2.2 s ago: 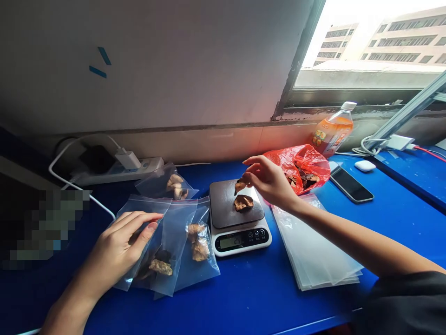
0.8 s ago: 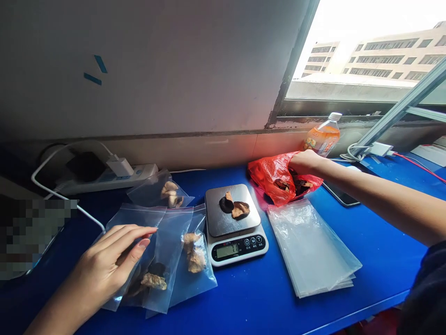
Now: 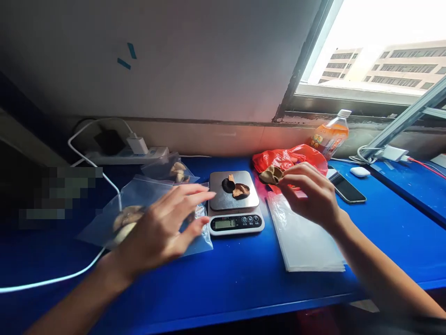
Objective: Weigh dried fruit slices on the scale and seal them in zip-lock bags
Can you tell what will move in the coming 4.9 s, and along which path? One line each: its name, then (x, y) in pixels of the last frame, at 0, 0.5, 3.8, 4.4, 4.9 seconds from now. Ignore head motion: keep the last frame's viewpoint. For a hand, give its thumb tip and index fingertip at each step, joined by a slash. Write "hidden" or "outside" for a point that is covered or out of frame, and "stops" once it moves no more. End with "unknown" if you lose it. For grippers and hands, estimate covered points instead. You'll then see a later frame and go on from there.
cup-shaped pale dried fruit slice: (270, 174) (233, 190) (219, 194) (219, 192) (212, 190)
dark dried fruit slice: hidden hidden hidden (307, 193) (250, 178)
left hand: (203, 215)/(212, 197) (231, 204)/(238, 185) (215, 204)/(222, 195) (216, 200)/(219, 189) (212, 199)/(214, 179)
right hand: (283, 185)/(280, 190) (284, 215)/(280, 222) (289, 150)/(289, 150) (299, 188)/(296, 181) (253, 175)/(251, 173)

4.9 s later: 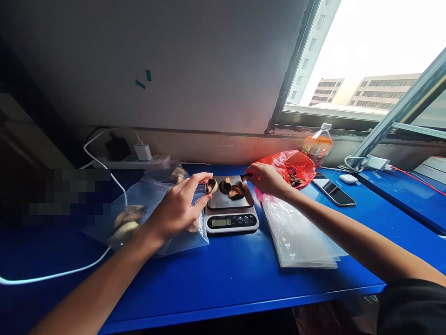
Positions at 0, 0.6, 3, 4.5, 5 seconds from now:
dark dried fruit slice: (245, 178) (235, 186) stops
left hand: (210, 195)/(212, 177) (204, 187)/(211, 172) (219, 214)/(232, 208) (218, 212)/(228, 207) (217, 213)/(227, 208)
right hand: (248, 178)/(247, 177) (277, 183)/(271, 181) (288, 170)/(287, 163) (291, 173)/(294, 170) unknown

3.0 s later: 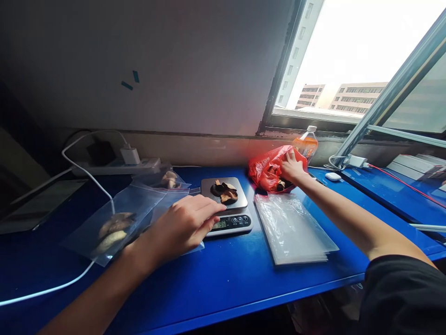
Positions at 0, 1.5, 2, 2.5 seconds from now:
right hand: (279, 170)/(277, 164) (281, 173)/(284, 170) unknown

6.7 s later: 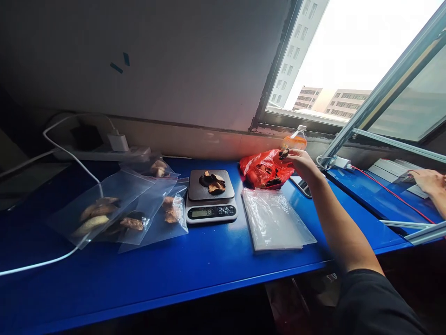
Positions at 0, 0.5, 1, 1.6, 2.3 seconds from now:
small dried fruit slice: (284, 154) (275, 166) (275, 175) hidden hidden
right hand: (281, 159)/(279, 158) (279, 168)/(276, 164) (279, 180)/(274, 179) (284, 172)/(278, 169) (280, 169)/(276, 167)

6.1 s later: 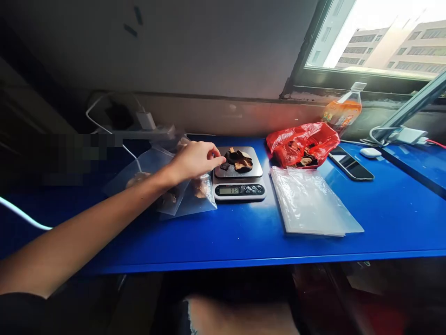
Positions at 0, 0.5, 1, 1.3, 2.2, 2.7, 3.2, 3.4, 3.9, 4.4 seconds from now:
small dark dried fruit slice: (224, 166) (227, 147) (319, 139) hidden hidden hidden hidden hidden hidden hidden
red plastic bag of dried fruit: (302, 146) (298, 144) (300, 150) (303, 147) (302, 143) (297, 139) (296, 139) stops
left hand: (223, 160)/(217, 161) (237, 141)/(233, 141) (329, 135)/(330, 137) (293, 143)/(293, 143) (301, 143)/(300, 145) (287, 135)/(290, 139) (287, 142)/(285, 144) (283, 141)/(282, 141) (287, 138)/(288, 136) (291, 137)/(287, 135)

